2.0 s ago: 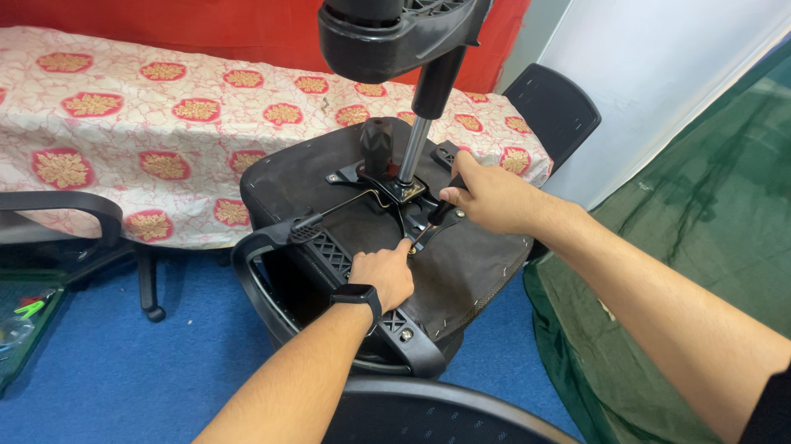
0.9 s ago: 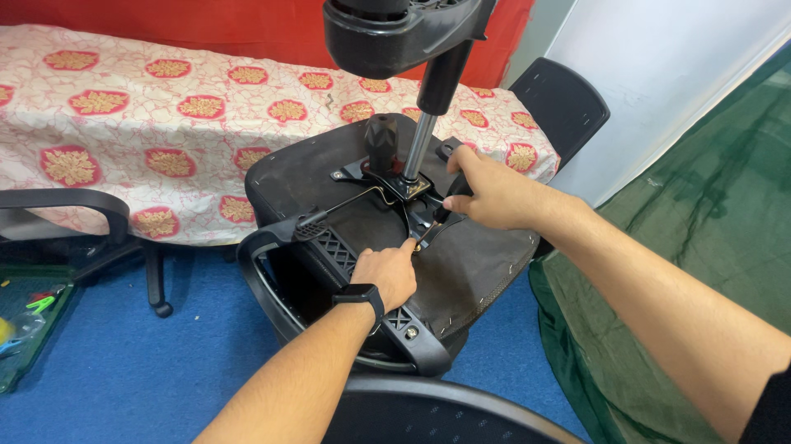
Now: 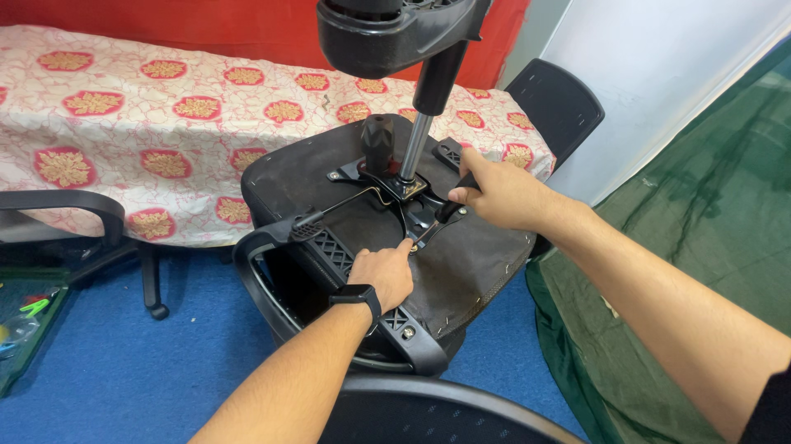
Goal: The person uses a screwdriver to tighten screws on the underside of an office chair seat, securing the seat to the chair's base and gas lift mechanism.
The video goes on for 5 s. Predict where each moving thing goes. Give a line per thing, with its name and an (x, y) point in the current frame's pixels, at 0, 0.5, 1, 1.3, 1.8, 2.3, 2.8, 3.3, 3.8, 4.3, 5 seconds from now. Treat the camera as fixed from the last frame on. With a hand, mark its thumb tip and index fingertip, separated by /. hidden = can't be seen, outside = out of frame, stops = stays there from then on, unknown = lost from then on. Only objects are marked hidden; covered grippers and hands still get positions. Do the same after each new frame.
right hand: (453, 195)/(466, 178) (441, 198)/(459, 171) (446, 190)/(465, 172) (449, 192)/(466, 172) (450, 196)/(469, 171) (448, 190)/(471, 174) (454, 205)/(451, 184) (449, 196)/(459, 181) (450, 192)/(470, 183) (452, 194)/(470, 168) (461, 195)/(474, 180)

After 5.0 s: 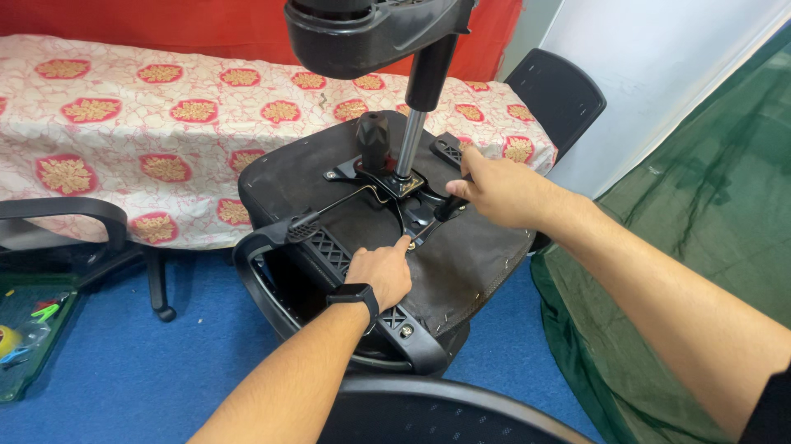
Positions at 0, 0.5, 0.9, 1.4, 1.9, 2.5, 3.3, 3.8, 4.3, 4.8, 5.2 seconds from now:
right hand: (458, 192)/(471, 176) (434, 195)/(445, 185) (447, 193)/(470, 172) (452, 193)/(466, 179) (457, 193)/(470, 179) (448, 194)/(465, 180) (452, 210)/(454, 188) (446, 201)/(458, 187) (436, 192)/(458, 183) (440, 199)/(465, 173) (452, 216)/(440, 170)

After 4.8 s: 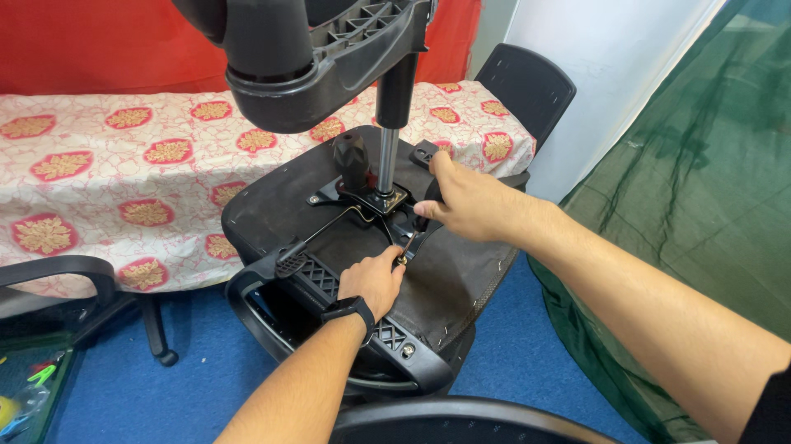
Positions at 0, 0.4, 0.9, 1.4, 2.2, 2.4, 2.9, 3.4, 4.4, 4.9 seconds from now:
right hand: (421, 211)/(442, 181) (435, 227)/(417, 182) (430, 225)/(429, 192) (426, 216)/(425, 176) (434, 223)/(413, 202) (412, 210)/(430, 178) (415, 210)/(417, 162) (420, 198)/(442, 173) (423, 201)/(433, 168) (414, 214)/(417, 170)

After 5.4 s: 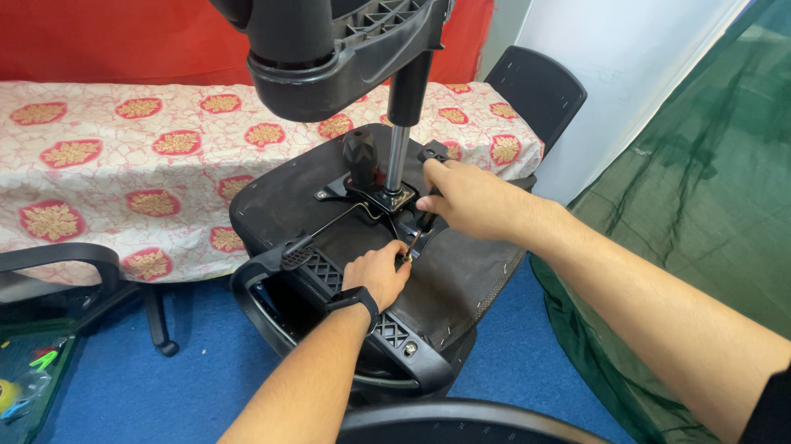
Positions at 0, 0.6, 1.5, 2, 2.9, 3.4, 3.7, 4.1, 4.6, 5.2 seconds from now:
right hand: (427, 209)/(439, 193) (425, 217)/(419, 193) (429, 219)/(412, 200) (432, 220)/(406, 209) (412, 206)/(431, 189) (406, 208)/(429, 170) (428, 221)/(413, 204) (413, 202)/(436, 189) (414, 204)/(410, 181) (423, 210)/(439, 182)

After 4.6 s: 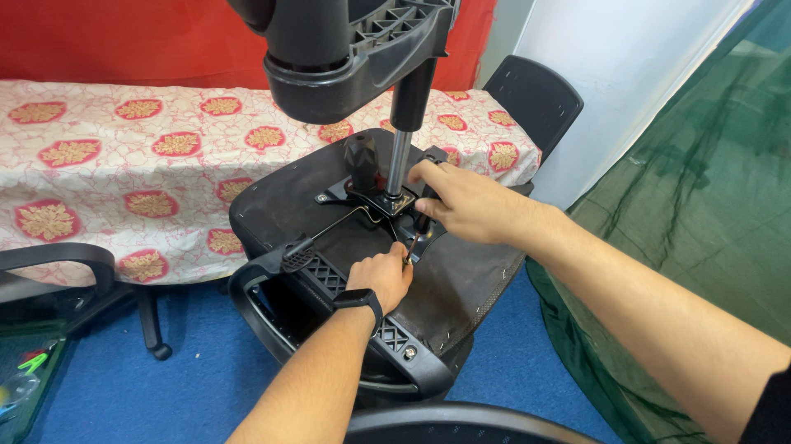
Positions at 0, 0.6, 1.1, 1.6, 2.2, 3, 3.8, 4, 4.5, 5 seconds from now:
black-handled screwdriver: (423, 220) (424, 223) (425, 218) (426, 216) (430, 219) (471, 217) (470, 245) (469, 231) stops
left hand: (409, 266)/(400, 256) (409, 266)/(399, 256) (409, 264)/(399, 255) (409, 264)/(400, 253) (410, 264)/(402, 254) (403, 257)/(394, 248) (415, 260)/(396, 247) stops
right hand: (418, 207)/(414, 184) (426, 213)/(443, 186) (440, 227)/(419, 210) (416, 224)/(414, 182) (440, 215)/(432, 196) (495, 203)/(499, 199) (492, 257)/(492, 252) (489, 238)/(491, 232) (494, 195)/(494, 203) (490, 197)/(488, 203)

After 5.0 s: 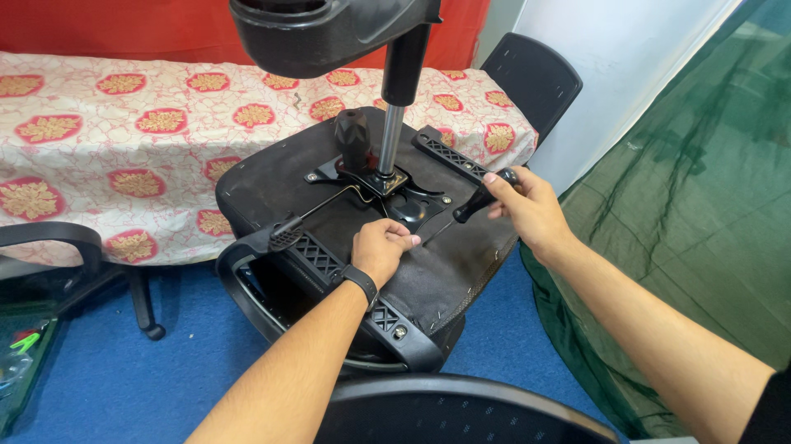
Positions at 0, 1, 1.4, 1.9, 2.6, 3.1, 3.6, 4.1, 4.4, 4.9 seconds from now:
black-handled screwdriver: (468, 208) (484, 219) (509, 186) (497, 249) (495, 249) (483, 257) (479, 258) (488, 283) (502, 299) (479, 194)
black office chair with gas lift and metal seat plate: (379, 194) (379, 194) (379, 194) (380, 197) (381, 196) (388, 194) (397, 186) (401, 187) (402, 182) (405, 189)
left hand: (417, 240)/(408, 237) (398, 234)/(381, 240) (388, 248)/(376, 237) (375, 260)/(373, 243) (378, 276)/(369, 246) (355, 262)/(358, 233) (348, 249)/(339, 217) (429, 266)/(430, 235) stops
right hand: (489, 178)/(487, 186) (454, 188)/(460, 185) (488, 190)/(499, 178) (479, 265)/(485, 234) (476, 262)/(497, 241) (466, 274)/(499, 267) (454, 275)/(493, 285) (432, 281)/(469, 293) (431, 274)/(448, 286) (482, 174)/(493, 155)

